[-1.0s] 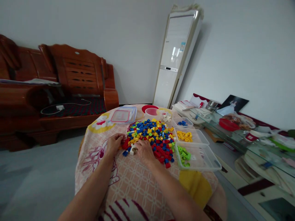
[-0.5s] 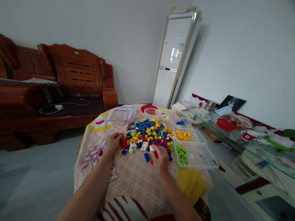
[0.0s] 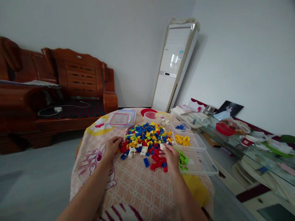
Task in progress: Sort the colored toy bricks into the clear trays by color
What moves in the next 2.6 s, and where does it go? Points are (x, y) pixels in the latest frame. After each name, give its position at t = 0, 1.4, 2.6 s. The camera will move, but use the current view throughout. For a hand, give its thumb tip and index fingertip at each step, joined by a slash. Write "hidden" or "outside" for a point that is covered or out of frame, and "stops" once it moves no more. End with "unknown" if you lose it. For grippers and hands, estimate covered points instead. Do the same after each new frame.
small white brick: (163, 147) (163, 131) hidden
white toy brick: (144, 150) (144, 150) (159, 142)
right hand: (164, 148)/(163, 144) (165, 132)/(164, 130) (159, 143)/(160, 140)

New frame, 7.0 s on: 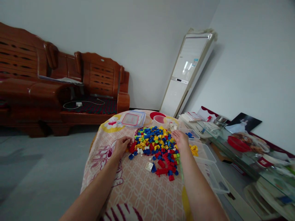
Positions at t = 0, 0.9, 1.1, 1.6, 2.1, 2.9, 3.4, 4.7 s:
square white brick: (149, 166) (149, 166) (149, 166) (149, 166) (149, 166) (149, 166) (149, 166) (163, 155)
left hand: (132, 140)/(132, 140) (131, 141)/(132, 141) (132, 140)/(132, 141) (131, 140)/(132, 141) (131, 140)/(132, 140) (135, 145)/(138, 144) stops
right hand: (174, 132)/(174, 131) (156, 161)/(153, 163) (153, 157)/(151, 159) (157, 154)/(155, 154) unknown

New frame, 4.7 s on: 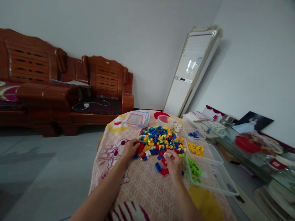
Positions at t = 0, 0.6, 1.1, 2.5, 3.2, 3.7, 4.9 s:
square white brick: (168, 154) (173, 142) hidden hidden hidden hidden hidden
small white brick: (149, 153) (149, 153) (149, 153) (149, 153) (149, 153) (149, 153) (153, 159)
right hand: (166, 155)/(166, 151) (173, 144)/(172, 139) (157, 163)/(153, 160) (156, 162)/(153, 158) (159, 158)/(156, 156) (180, 134)/(179, 128) (154, 159)/(153, 159)

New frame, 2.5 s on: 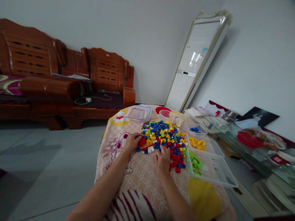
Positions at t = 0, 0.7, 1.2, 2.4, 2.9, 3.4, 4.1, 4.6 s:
small white brick: (152, 149) (152, 149) (152, 149) (155, 151) (166, 148) (183, 120) hidden hidden
small white brick: (149, 150) (149, 150) (149, 150) (149, 150) (149, 150) (149, 150) (150, 151) (158, 153)
right hand: (157, 155)/(155, 152) (161, 151)/(158, 149) (182, 128)/(181, 123) (156, 152)/(154, 152) (169, 147)/(167, 146) (182, 124)/(183, 120) (150, 156)/(146, 150) (159, 154)/(155, 147)

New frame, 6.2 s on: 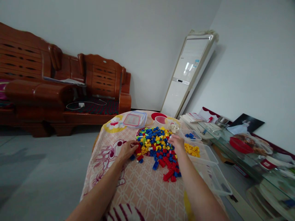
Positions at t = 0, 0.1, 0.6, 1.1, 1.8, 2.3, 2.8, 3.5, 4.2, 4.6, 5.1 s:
right hand: (171, 134)/(171, 133) (176, 128)/(176, 125) (142, 161)/(140, 160) (148, 162)/(145, 162) (163, 151)/(161, 149) (169, 144)/(167, 141) (150, 156)/(146, 152) (149, 155)/(146, 150) (150, 156)/(149, 156) (156, 154)/(155, 153) (176, 130)/(178, 127)

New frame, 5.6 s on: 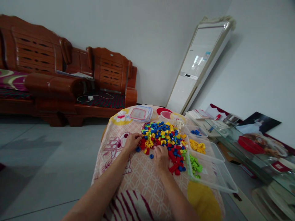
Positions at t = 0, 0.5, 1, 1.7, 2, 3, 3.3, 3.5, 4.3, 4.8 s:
small white brick: (155, 148) (159, 149) (161, 149) (177, 134) hidden hidden hidden hidden hidden hidden
red toy brick: hidden hidden (145, 145) (145, 145) (145, 145) (149, 146) (150, 146) (152, 147) (155, 148) (154, 149)
left hand: (141, 138)/(143, 138) (144, 139)/(145, 139) (144, 142)/(145, 140) (144, 142)/(145, 140) (142, 140)/(143, 139) (146, 143)/(148, 142) (146, 144)/(149, 141) (148, 145)/(151, 141) (152, 150)/(154, 143) (152, 153)/(156, 144)
right hand: (157, 151)/(153, 147) (160, 150)/(158, 146) (163, 149)/(160, 148) (179, 135)/(177, 132) (168, 155)/(166, 149) (168, 161)/(165, 153) (169, 161)/(166, 154) (168, 161)/(166, 154) (171, 167)/(170, 157) (166, 169)/(167, 158)

